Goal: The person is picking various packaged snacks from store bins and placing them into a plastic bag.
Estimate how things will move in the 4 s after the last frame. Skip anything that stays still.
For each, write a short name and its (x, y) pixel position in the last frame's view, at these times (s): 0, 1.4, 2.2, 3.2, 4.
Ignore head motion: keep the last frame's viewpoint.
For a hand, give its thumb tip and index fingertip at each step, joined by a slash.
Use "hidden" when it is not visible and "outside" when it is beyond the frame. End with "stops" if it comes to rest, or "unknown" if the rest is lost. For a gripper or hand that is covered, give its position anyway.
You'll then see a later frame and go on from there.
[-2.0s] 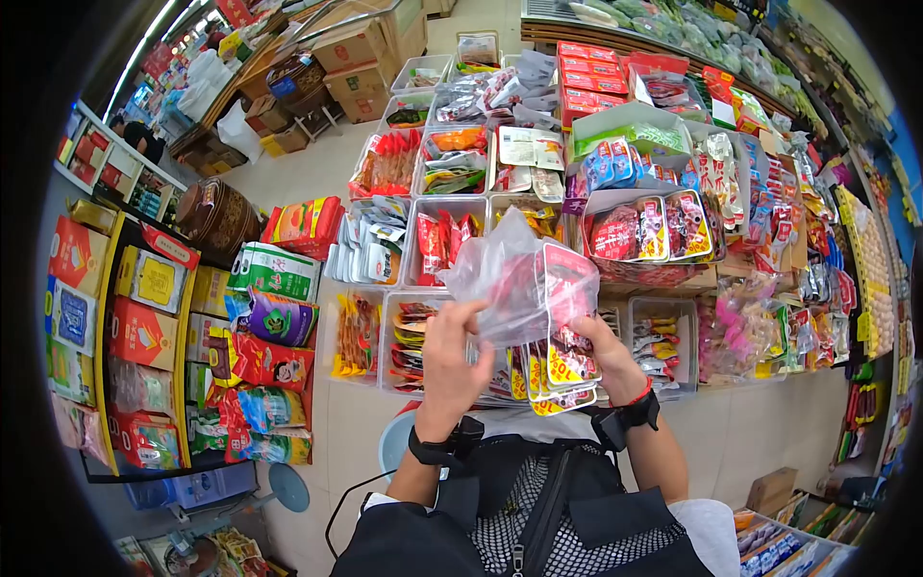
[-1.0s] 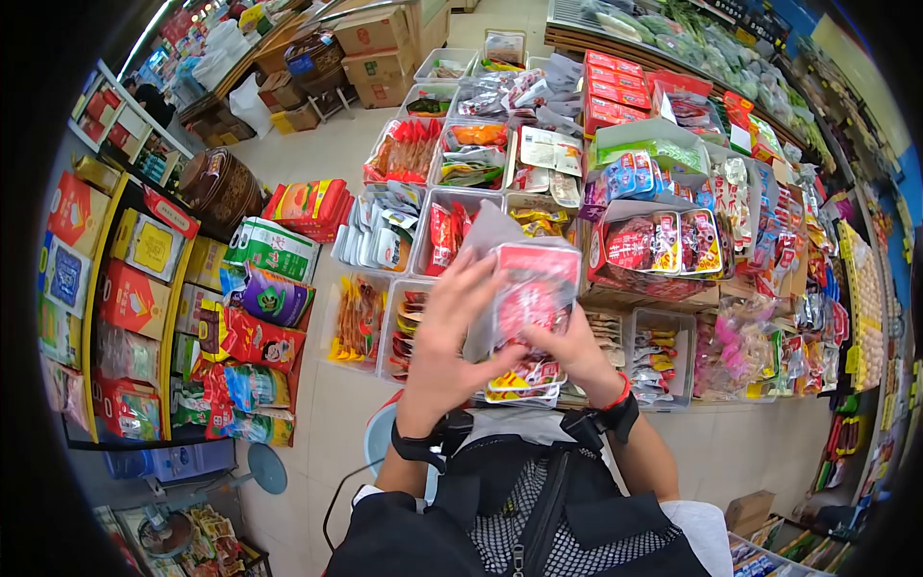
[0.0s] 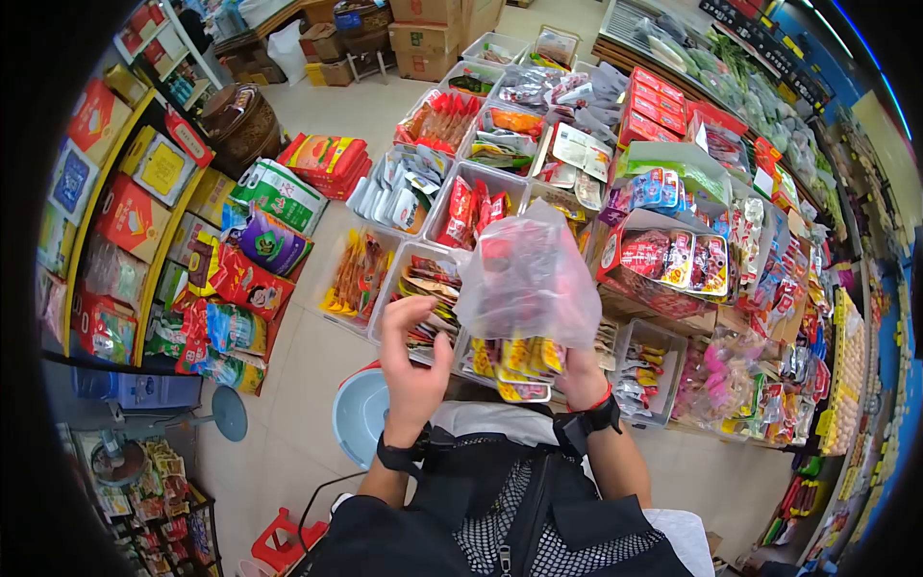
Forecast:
clear plastic bag: (528, 277) (517, 307) (526, 315) (525, 326) (526, 245)
bunch of red and yellow snack packets: (519, 310) (536, 341) (523, 326) (532, 328) (528, 246)
left hand: (444, 342)/(433, 306) (469, 350)/(465, 350) (482, 377)/(474, 380) (479, 358)/(466, 365) (423, 219)/(418, 213)
right hand: (565, 310)/(541, 295) (583, 327)/(541, 319) (569, 304)/(541, 297) (576, 341)/(580, 304) (620, 229)/(627, 236)

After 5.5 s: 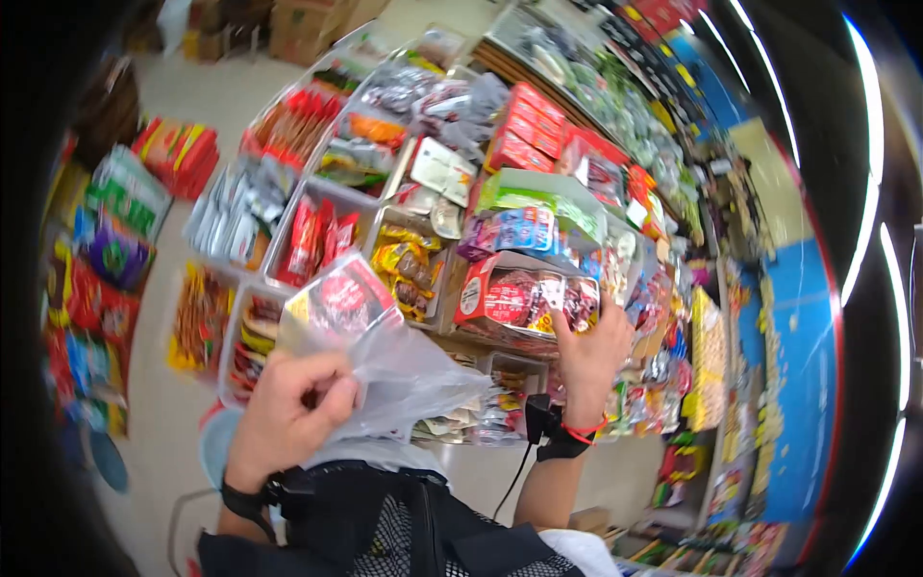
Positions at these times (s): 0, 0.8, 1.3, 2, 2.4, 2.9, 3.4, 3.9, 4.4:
clear plastic bag: (397, 372) (379, 355) (403, 356) (400, 361) (392, 360) (391, 359) (394, 346) (431, 355) (437, 370)
bunch of red and yellow snack packets: (343, 306) (336, 305) (377, 307) (380, 313) (374, 317) (365, 335) (365, 366) (403, 296) (408, 298)
bunch of red and yellow snack packets: hidden hidden (520, 287) (520, 294) (508, 281) (567, 305) (436, 346) (439, 379) (452, 414)
left hand: (353, 388)/(341, 405) (361, 345)/(357, 369) (353, 330)/(353, 362) (340, 330)/(342, 361) (331, 327)/(338, 357) (340, 308)/(349, 331) (338, 270)/(352, 271) (381, 306)/(357, 279) (403, 326)/(373, 302)
right hand: (563, 316)/(609, 294) (538, 297)/(585, 280) (529, 299)/(581, 273) (526, 298)/(591, 280) (486, 293)/(529, 285) (576, 319)/(625, 288) (458, 384)/(470, 332) (570, 338)/(593, 314) (532, 308)/(574, 292)

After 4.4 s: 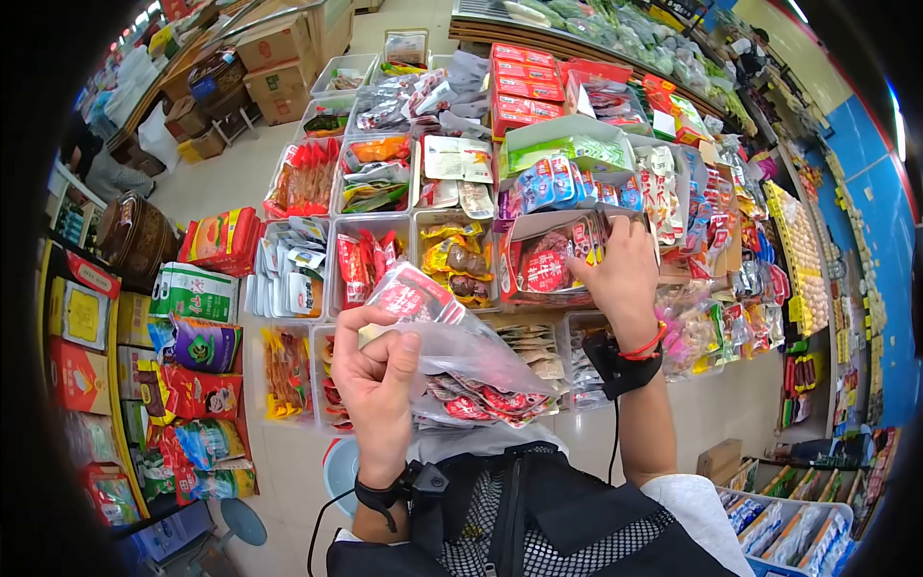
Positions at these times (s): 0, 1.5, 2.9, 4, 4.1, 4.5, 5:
clear plastic bag: (459, 361) (471, 374) (471, 376) (491, 374) (487, 376) (496, 376) (507, 376)
bunch of red and yellow snack packets: (411, 303) (420, 314) (426, 313) (446, 311) (443, 316) hidden hidden
bunch of red and yellow snack packets: (483, 400) (491, 408) (487, 409) (505, 407) (506, 408) hidden hidden
bunch of red and yellow snack packets: (555, 260) (566, 267) (626, 238) (674, 204) (662, 222) (576, 333) (607, 332)
left hand: (412, 331)/(383, 317) (422, 340)/(402, 324) (426, 326)/(400, 312) (440, 325)/(416, 307) (439, 325)/(413, 303) (457, 288)/(428, 271) (508, 359)/(479, 339)
right hand: (576, 262)/(614, 231) (573, 283)/(595, 239) (631, 248)/(650, 232) (715, 226)/(721, 211) (711, 247)/(706, 230) (632, 346)/(658, 316) (638, 341)/(659, 326)

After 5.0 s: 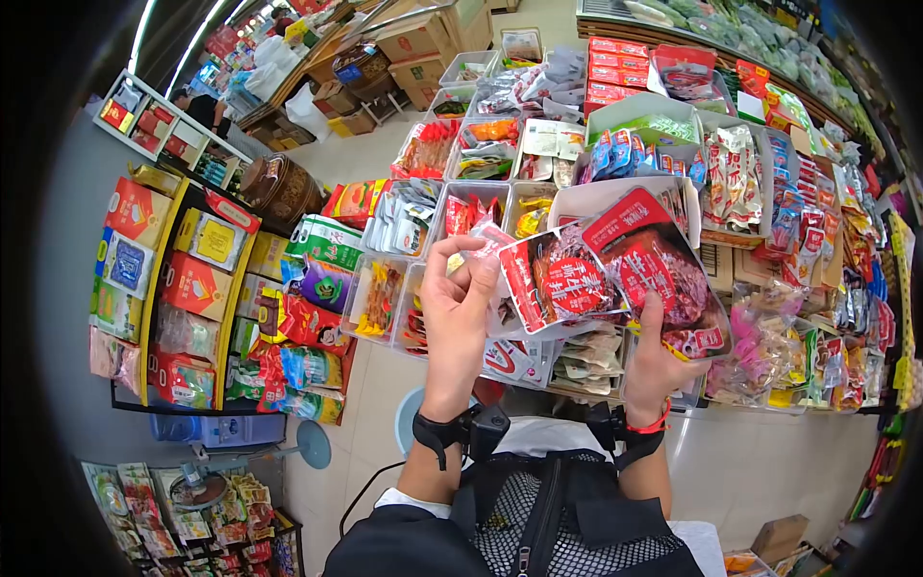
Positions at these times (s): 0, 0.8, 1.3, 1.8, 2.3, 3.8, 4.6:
clear plastic bag: (493, 281) (502, 264) (455, 238) (450, 235) (468, 241) (462, 230) (468, 226)
bunch of red and yellow snack packets: (613, 274) (530, 300) (508, 291) (531, 254) (476, 248) (459, 236) (464, 231)
bunch of red and yellow snack packets: (615, 231) (615, 231) (615, 231) (615, 231) (615, 231) (609, 225) (694, 205)
left hand: (492, 262)/(478, 246) (440, 209)/(434, 208) (451, 209)/(437, 192) (413, 192)/(403, 187) (433, 199)/(422, 197) (442, 209)/(428, 198) (437, 192)/(426, 189)
right hand: (651, 295)/(681, 285) (550, 352)/(564, 328) (528, 338)/(508, 299) (542, 266)/(559, 241) (477, 283)/(493, 198) (613, 232)/(641, 209) (722, 214)/(733, 189)

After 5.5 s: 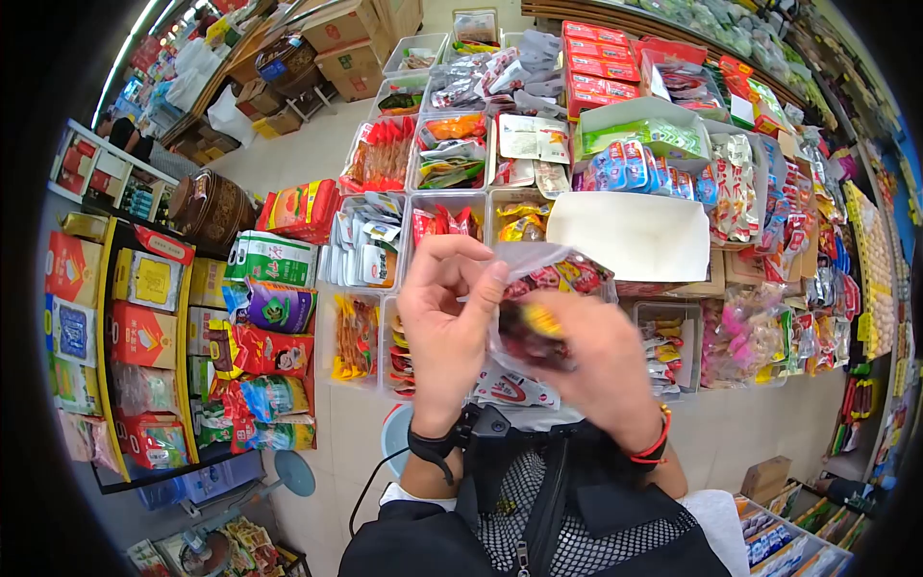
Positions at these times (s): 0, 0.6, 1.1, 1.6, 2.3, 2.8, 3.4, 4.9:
clear plastic bag: (545, 296) (503, 312) (487, 310) (434, 393) (455, 476) (465, 467) (471, 485) (435, 440)
bunch of red and yellow snack packets: (537, 332) (522, 321) (516, 322) (500, 400) (456, 488) (467, 483) (468, 481) (425, 441)
left hand: (503, 266)/(483, 256) (422, 260)/(404, 260) (414, 270)/(397, 269) (244, 505)/(215, 471) (359, 529)/(335, 522) (362, 518)/(348, 524) (430, 537)/(423, 532) (440, 460)/(440, 461)
right hand: (538, 361)/(542, 301) (619, 337)/(633, 311) (589, 341)/(587, 339) (673, 364)/(674, 349) (514, 495)/(512, 492) (546, 486)/(543, 484) (509, 556)/(502, 551) (473, 444)/(471, 440)

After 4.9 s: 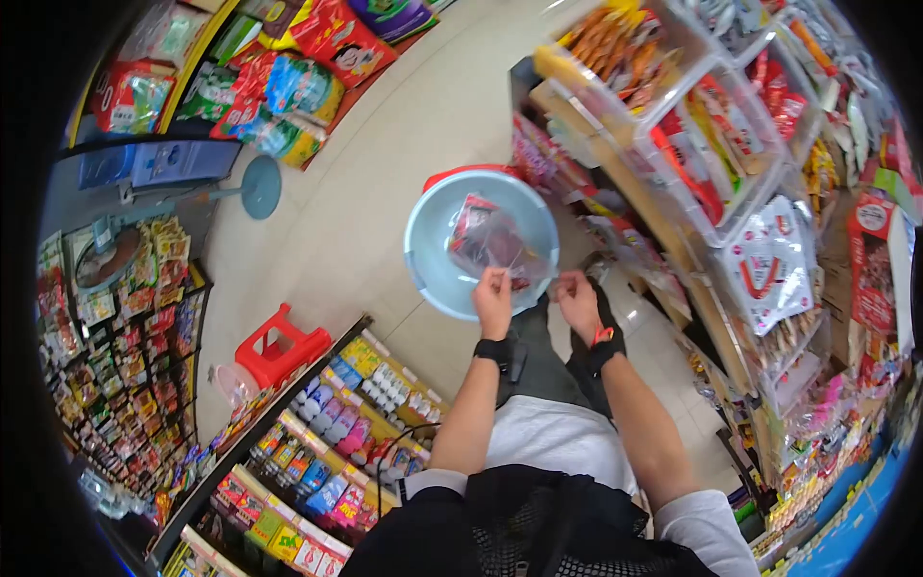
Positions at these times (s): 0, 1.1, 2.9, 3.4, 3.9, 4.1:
bunch of red and yellow snack packets: (483, 235) (501, 255) stops
left hand: (504, 274)/(503, 275) (549, 323)/(546, 320) (445, 386)/(447, 381) unknown
right hand: (562, 285)/(559, 277) (897, 375)/(907, 362) outside unknown

